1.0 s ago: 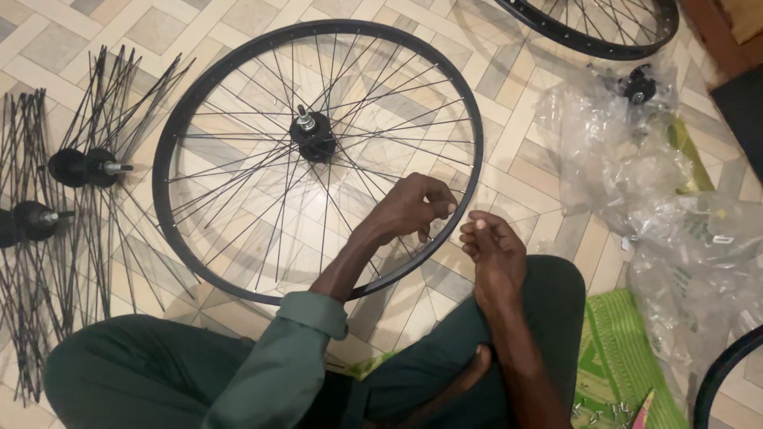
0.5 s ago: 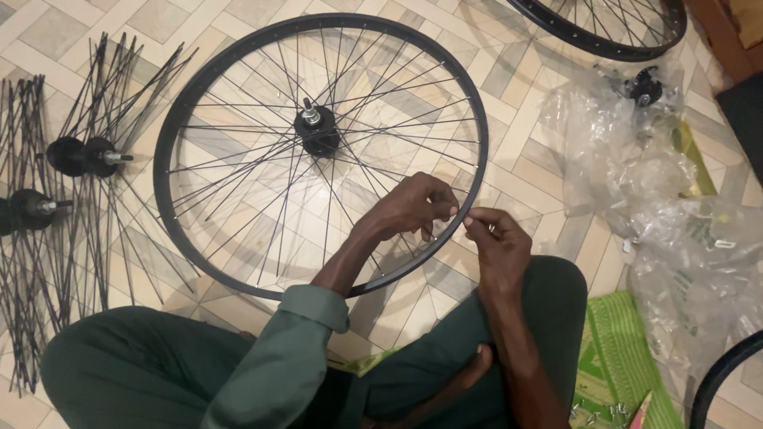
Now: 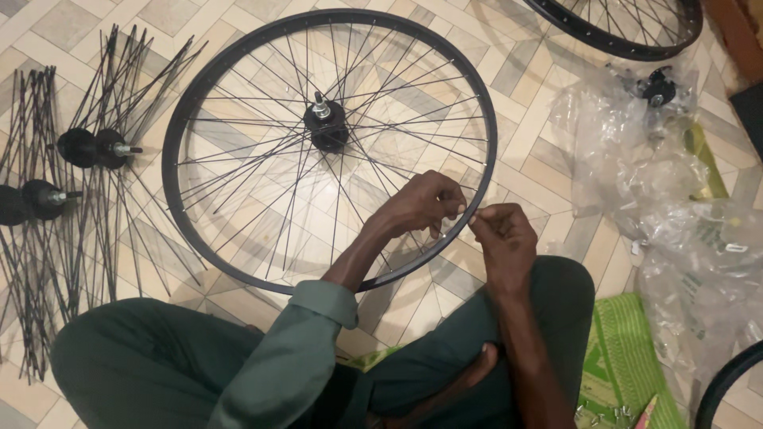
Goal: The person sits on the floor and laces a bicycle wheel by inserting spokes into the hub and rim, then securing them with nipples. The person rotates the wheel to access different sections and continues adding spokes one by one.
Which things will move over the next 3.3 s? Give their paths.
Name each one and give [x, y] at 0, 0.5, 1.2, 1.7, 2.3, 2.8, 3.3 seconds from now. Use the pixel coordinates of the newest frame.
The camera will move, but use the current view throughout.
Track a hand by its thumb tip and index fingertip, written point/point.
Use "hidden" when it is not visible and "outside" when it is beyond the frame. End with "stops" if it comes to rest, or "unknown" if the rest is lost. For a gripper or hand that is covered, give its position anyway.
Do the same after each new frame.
left hand: [462, 207]/[459, 212] [460, 209]/[456, 214] [466, 208]/[467, 189] [462, 202]/[468, 178] stops
right hand: [473, 221]/[483, 216] [467, 224]/[476, 217] [465, 225]/[471, 212] [482, 226]/[480, 215] [476, 226]/[471, 219] [467, 227]/[464, 227] [457, 238]/[454, 239]

